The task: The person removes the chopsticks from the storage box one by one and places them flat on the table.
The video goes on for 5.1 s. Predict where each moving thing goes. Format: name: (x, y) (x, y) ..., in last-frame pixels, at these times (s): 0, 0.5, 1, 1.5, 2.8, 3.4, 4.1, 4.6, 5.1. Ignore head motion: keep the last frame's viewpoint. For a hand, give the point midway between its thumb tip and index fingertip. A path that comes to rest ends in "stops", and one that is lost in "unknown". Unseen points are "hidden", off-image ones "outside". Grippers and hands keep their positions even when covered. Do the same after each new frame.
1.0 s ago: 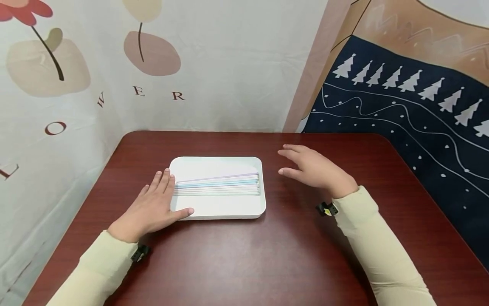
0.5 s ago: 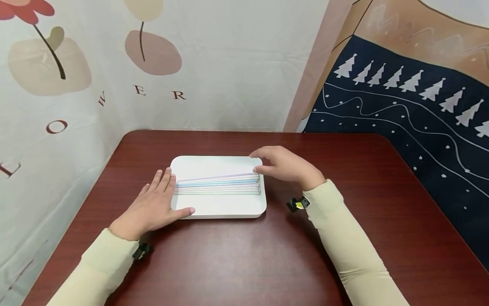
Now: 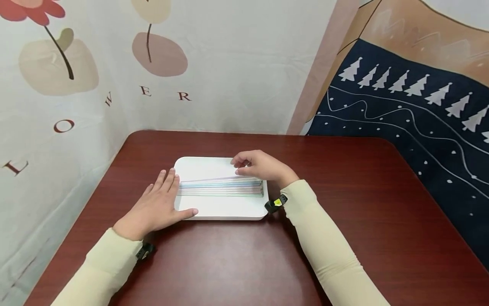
right hand: (227, 170) (220, 171) (219, 176) stops

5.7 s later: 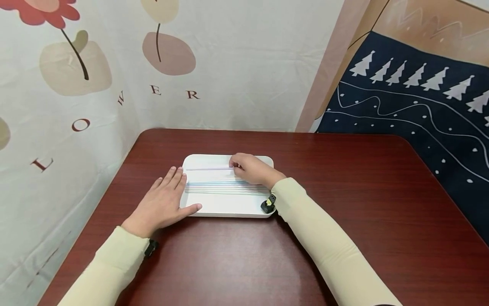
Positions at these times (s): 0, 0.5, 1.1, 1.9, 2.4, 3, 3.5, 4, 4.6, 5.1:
purple chopstick: (226, 168) (226, 170) (229, 165) (277, 158) (317, 166) (335, 174) stops
right hand: (226, 168) (223, 172) (224, 168) (271, 160) (310, 168) (328, 176) (327, 171) (327, 172) (312, 162) (263, 161)

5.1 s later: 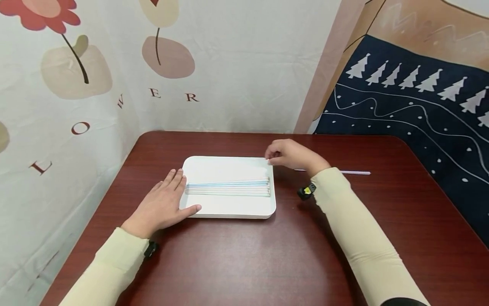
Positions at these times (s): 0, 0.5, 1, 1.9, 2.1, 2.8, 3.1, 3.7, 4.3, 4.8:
cream chopstick: (228, 181) (228, 181) (228, 181) (227, 180) (226, 180) (227, 178) (227, 179) (227, 176) (229, 166) (249, 158)
right hand: (261, 162) (229, 171) (221, 178) (221, 179) (221, 178) (222, 178) (222, 179) (222, 176) (223, 166) (243, 160)

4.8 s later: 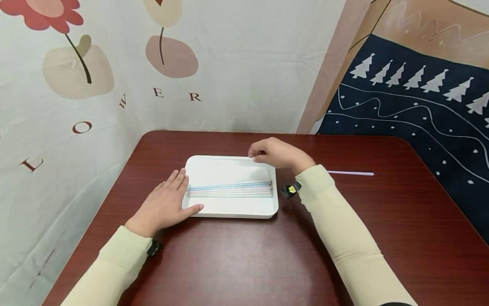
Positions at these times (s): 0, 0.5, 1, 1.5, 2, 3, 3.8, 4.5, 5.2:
cream chopstick: (251, 158) (298, 161) (331, 170) (338, 174) stops
right hand: (246, 160) (292, 162) (324, 171) (332, 175) (332, 178) (319, 173) (251, 166) (223, 180) (223, 183)

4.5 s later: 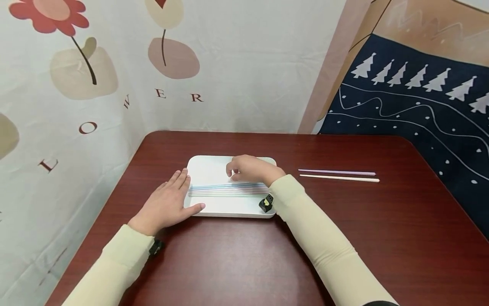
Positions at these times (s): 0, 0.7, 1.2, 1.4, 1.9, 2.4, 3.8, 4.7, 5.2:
pale pink chopstick: (231, 184) (231, 184) (232, 183) (232, 183) (232, 181) (232, 180) (231, 179) (245, 167) (286, 166)
right hand: (224, 179) (224, 182) (225, 182) (224, 182) (225, 180) (224, 181) (225, 177) (239, 167) (278, 166)

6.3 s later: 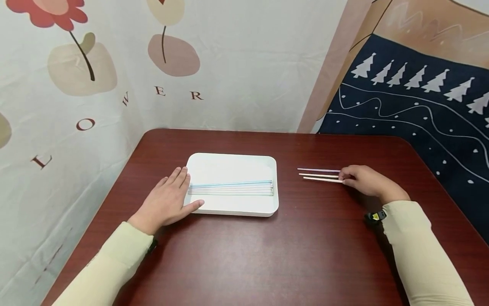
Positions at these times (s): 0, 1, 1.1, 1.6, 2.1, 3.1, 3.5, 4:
right hand: (335, 182) (333, 184) (332, 184) (329, 181) (293, 167) (233, 176) (225, 182) (225, 184)

